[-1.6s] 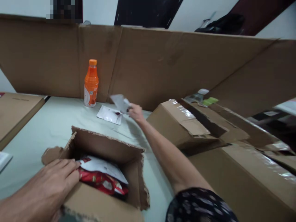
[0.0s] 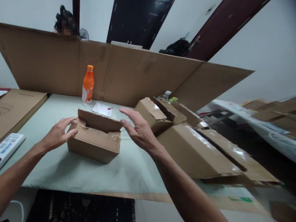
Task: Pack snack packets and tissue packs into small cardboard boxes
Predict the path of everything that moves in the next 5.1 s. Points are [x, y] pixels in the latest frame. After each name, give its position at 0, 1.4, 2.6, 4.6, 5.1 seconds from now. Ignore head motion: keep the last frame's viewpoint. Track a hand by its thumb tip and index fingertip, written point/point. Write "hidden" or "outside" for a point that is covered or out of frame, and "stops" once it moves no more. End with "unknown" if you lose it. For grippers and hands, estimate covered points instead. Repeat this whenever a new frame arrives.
small cardboard box with torn flaps: [95, 138] [167, 143] [175, 149] stops
left hand: [76, 129]/[77, 119] [166, 165]/[164, 156] [121, 216]/[127, 198] [89, 96]/[83, 90] [106, 113]/[106, 108]
right hand: [119, 124]/[113, 116] [185, 163]/[203, 153] [143, 196]/[139, 183] unknown

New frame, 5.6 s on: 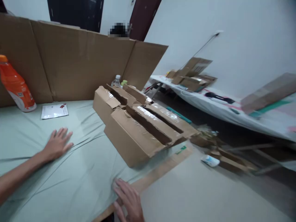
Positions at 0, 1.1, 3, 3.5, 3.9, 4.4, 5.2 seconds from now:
small cardboard box with torn flaps: [134, 136] [62, 213] hidden hidden hidden outside outside
small taped cardboard box: [107, 102] [107, 102] [103, 109] [101, 116] [85, 187] [94, 191] [56, 192]
red snack packet: hidden hidden hidden hidden [77, 211] [85, 205] [48, 101]
left hand: [71, 144]/[72, 134] outside/[2, 185] unknown
right hand: [122, 200]/[115, 188] outside [109, 119]/[108, 116] [104, 116]/[103, 114] [119, 219]/[108, 220] [93, 187]/[88, 185] [52, 99]/[62, 106]

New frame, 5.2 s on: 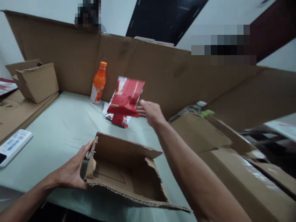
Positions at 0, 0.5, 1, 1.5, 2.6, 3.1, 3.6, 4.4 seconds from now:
small taped cardboard box: [127, 171] [22, 114] hidden hidden outside stops
small cardboard box with shiny tape: [240, 185] [240, 185] [240, 185] [240, 186] [151, 213] [90, 135] [62, 100] hidden
red snack packet: [127, 97] [100, 103] stops
white snack packet with red border: hidden hidden hidden hidden hidden [138, 110] [107, 115] [107, 115]
left hand: [93, 192]/[92, 140] [19, 129]/outside unknown
right hand: [139, 97]/[139, 106] [141, 145]/[140, 147] [165, 160]/[160, 156] [239, 175]/[240, 171] unknown

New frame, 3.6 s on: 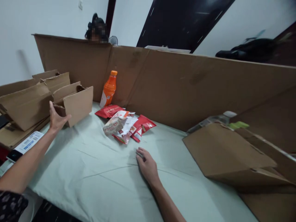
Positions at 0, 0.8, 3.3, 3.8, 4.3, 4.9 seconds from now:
small cardboard box with shiny tape: [75, 105] hidden [81, 90] stops
small brown cardboard box: [227, 154] [227, 154] [54, 118] hidden hidden [80, 116]
small cardboard box with notched flap: [273, 207] [273, 207] [273, 207] outside outside outside
left hand: [73, 113]/[52, 100] [107, 146]/[104, 135] [55, 131]/[28, 115] unknown
right hand: [137, 154]/[135, 151] [160, 150]/[159, 144] [166, 154]/[161, 153] outside outside outside/[172, 203]

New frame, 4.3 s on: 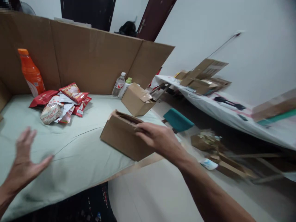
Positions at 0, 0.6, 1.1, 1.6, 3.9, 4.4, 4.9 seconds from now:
small cardboard box with notched flap: [127, 136] [99, 155] [96, 153] [87, 154] [12, 97] stops
small cardboard box with clear-taped lid: [138, 100] [138, 100] [138, 100] [138, 100] [138, 100] [134, 99] [125, 152]
purple tissue pack: hidden [103, 155] [109, 130] [91, 110] [93, 106] stops
left hand: [59, 157]/[43, 130] [67, 191]/[61, 143] [63, 182]/[52, 143] [54, 186]/[35, 150] unknown
right hand: [138, 132]/[134, 131] [108, 167]/[94, 149] [116, 128]/[110, 106] [91, 109]/[90, 102] [109, 124]/[109, 119] [137, 100]/[141, 97] [146, 168]/[144, 168]

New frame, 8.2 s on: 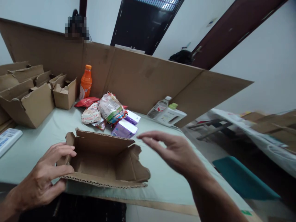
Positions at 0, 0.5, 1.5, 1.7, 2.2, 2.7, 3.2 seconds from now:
small cardboard box with clear-taped lid: [105, 160] [106, 163] [107, 161] [106, 158] [106, 160] [107, 155] [104, 153]
clear snack bag with green label: [111, 108] [110, 119] [106, 161] [106, 161] [106, 161] hidden hidden
left hand: [59, 172]/[73, 176] [62, 172]/[75, 175] [72, 174]/[83, 177] [72, 172]/[82, 173] [75, 173]/[87, 167] [84, 155]/[87, 140] [83, 154]/[92, 147]

